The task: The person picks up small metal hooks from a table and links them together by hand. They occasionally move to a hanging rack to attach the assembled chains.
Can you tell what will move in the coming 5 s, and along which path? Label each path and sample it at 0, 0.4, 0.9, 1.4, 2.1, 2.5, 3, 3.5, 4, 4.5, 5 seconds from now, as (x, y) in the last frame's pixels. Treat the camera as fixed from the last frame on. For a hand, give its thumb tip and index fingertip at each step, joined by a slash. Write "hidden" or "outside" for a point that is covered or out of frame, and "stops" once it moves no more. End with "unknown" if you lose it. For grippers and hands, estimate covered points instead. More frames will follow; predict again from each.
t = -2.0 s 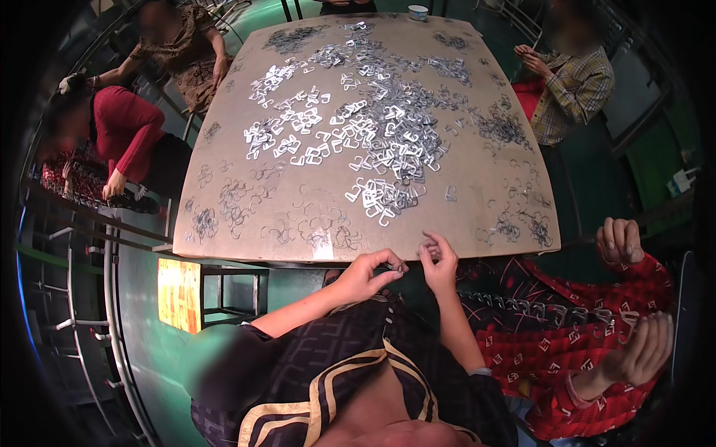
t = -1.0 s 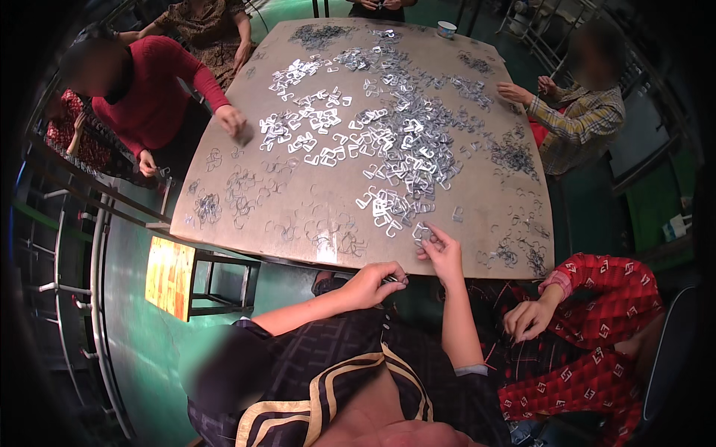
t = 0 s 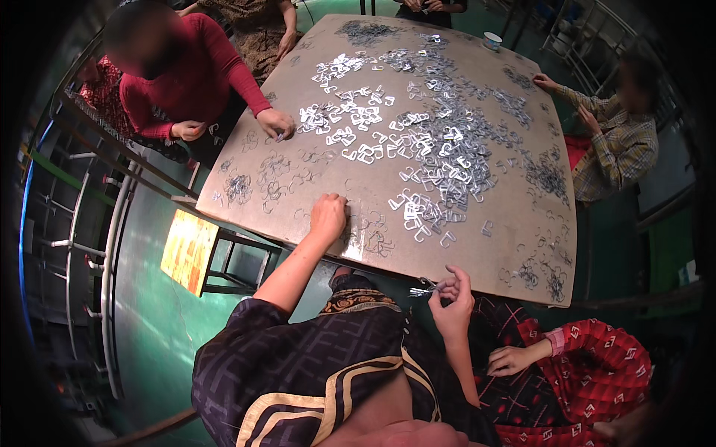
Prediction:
flat silver hook: (447, 238) (447, 238) (447, 238) (447, 238) (441, 251) (434, 269) hidden hidden hidden hidden hidden
left hand: (345, 208)/(345, 207) (342, 194)/(340, 195) (428, 285)/(427, 279) (422, 286)/(422, 285) (425, 287)/(426, 282) (426, 281)/(424, 276) (346, 217)/(343, 217) (351, 212)/(349, 212) (423, 281)/(418, 274) (428, 291)/(427, 286) (430, 292)/(428, 285)
right hand: (435, 292)/(448, 267) (439, 287)/(450, 267) (437, 290)/(449, 271) (448, 271)/(458, 257) (443, 253)/(449, 250) (436, 272)/(439, 269) (437, 288)/(440, 286) (437, 287)/(441, 284) (433, 286)/(448, 273) (475, 252)/(486, 243) (486, 232)/(491, 223)

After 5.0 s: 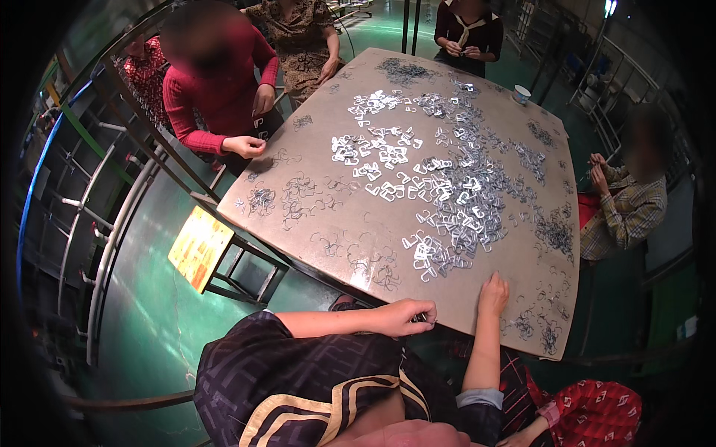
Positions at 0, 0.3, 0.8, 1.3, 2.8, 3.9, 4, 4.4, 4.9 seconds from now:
chain of linked metal hooks: (422, 318) (424, 316) (437, 313) (439, 322) (427, 322) (416, 321) stops
flat silver hook: (482, 281) (476, 284) (448, 308) hidden hidden hidden hidden hidden hidden
flat silver hook: hidden hidden hidden hidden hidden hidden (461, 287) (434, 307) (425, 310)
left hand: (429, 328)/(427, 322) (433, 326)/(433, 320) (439, 323)/(437, 316) (439, 295)/(443, 270) (428, 323)/(426, 317) (422, 331)/(424, 324) (423, 327)/(425, 321) (423, 321)/(421, 314) (409, 315)/(411, 309)
right hand: (490, 281)/(496, 273) (478, 289)/(480, 280) (456, 316)/(458, 305) (458, 331)/(459, 320) (431, 328)/(447, 311) (446, 286)/(451, 285) (459, 285)/(464, 284) (439, 310)/(439, 310) (430, 319)/(434, 316)

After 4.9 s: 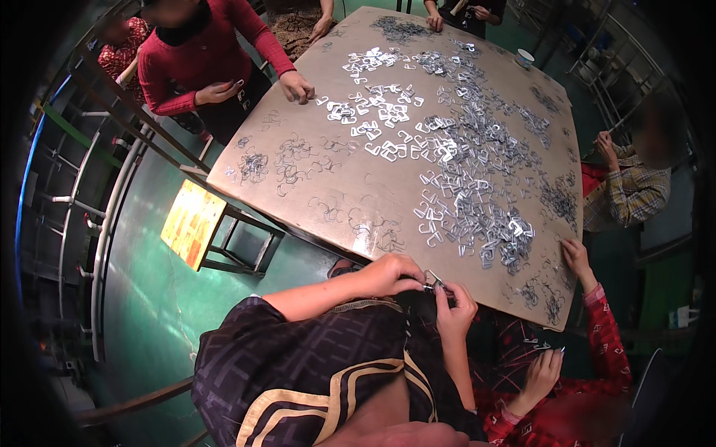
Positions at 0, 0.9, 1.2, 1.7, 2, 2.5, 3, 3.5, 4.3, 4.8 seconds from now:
flat silver hook: hidden hidden hidden hidden hidden (477, 246) (445, 275) hidden hidden hidden
left hand: (417, 284)/(419, 277) (350, 185)/(348, 182) (417, 279)/(416, 272) (431, 294)/(431, 286) (429, 300)/(430, 293) (426, 302)/(425, 296) (432, 295)/(432, 287) (407, 264)/(411, 251) (318, 147)/(302, 136) (378, 174)/(378, 169)
right hand: (440, 288)/(443, 285) (437, 297)/(440, 294) (432, 291)/(436, 288) (437, 294)/(441, 289) (457, 259)/(471, 250) (472, 255)/(477, 253) (451, 284)/(453, 277) (450, 290)/(452, 286) (451, 300)/(453, 296) (448, 300)/(449, 297)

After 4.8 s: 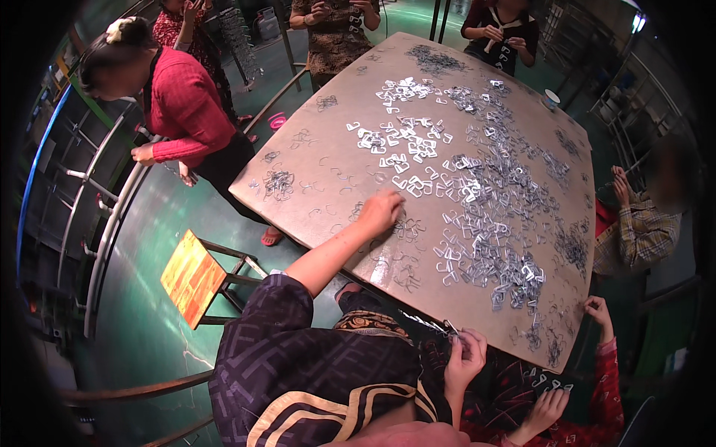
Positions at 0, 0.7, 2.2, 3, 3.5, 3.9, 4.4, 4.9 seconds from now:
chain of linked metal hooks: (432, 324) (440, 331) (445, 323) (439, 326) (455, 323) (456, 323) (452, 323) (440, 326)
flat silver hook: hidden hidden hidden (504, 304) (463, 315) (461, 316) (459, 316) (452, 320)
left hand: (401, 208)/(401, 202) (373, 180)/(370, 178) (444, 318)/(445, 316) (443, 331)/(445, 326) (449, 328)/(450, 321) (450, 328)/(450, 320) (448, 330)/(449, 323) (438, 334)/(441, 328)
right hand: (457, 338)/(458, 335) (459, 342)/(462, 337) (446, 327)/(451, 323) (505, 304)/(507, 300) (466, 324)/(470, 316) (464, 326)/(469, 317) (463, 328)/(466, 319) (454, 331)/(460, 323)

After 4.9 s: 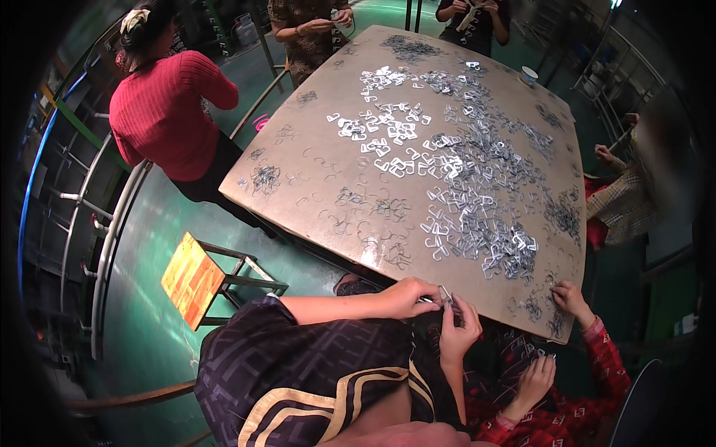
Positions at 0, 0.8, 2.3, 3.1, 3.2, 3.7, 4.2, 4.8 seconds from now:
flat silver hook: hidden hidden (498, 264) (465, 281) (463, 282) (457, 286) hidden hidden
left hand: (433, 309)/(436, 303) (386, 190)/(384, 190) (442, 310)/(438, 304) (449, 302)/(446, 295) (449, 302)/(447, 295) (446, 305)/(446, 298) (357, 183)/(360, 182) (378, 183)/(376, 182)
right hand: (449, 305)/(454, 295) (450, 306)/(458, 294) (493, 269)/(502, 260) (472, 290)/(478, 282) (468, 293)/(474, 284) (462, 297)/(468, 290) (463, 306)/(468, 299) (458, 305)/(475, 290)

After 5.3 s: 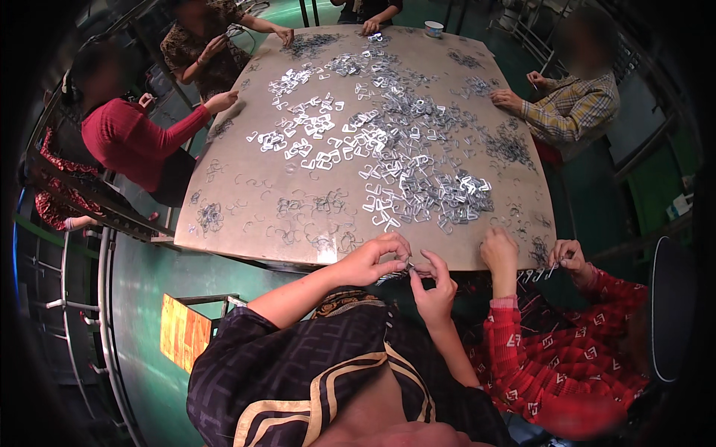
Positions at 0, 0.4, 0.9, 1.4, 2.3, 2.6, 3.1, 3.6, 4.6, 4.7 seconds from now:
chain of linked metal hooks: (399, 272) (400, 269) (404, 270) (414, 256) (410, 259) (400, 268) (401, 269) (412, 265) (529, 367) (534, 377)
flat silver hook: hidden hidden (449, 219) (437, 239) (419, 246) hidden hidden hidden hidden hidden
left hand: (404, 269)/(401, 265) (405, 267)/(406, 264) (411, 277)/(412, 271) (417, 269)/(415, 261) (414, 267)/(415, 260) (354, 227)/(354, 222) (314, 195)/(313, 198) (406, 261)/(405, 253) (489, 303)/(504, 292) (482, 296)/(494, 287)
right hand: (413, 272)/(425, 251) (439, 255)/(447, 241) (449, 229)/(451, 216) (441, 235)/(444, 233) (427, 252)/(431, 248) (430, 259)/(435, 255) (422, 266)/(426, 260) (425, 270)/(431, 265) (529, 366)/(541, 374) (535, 378)/(546, 386)

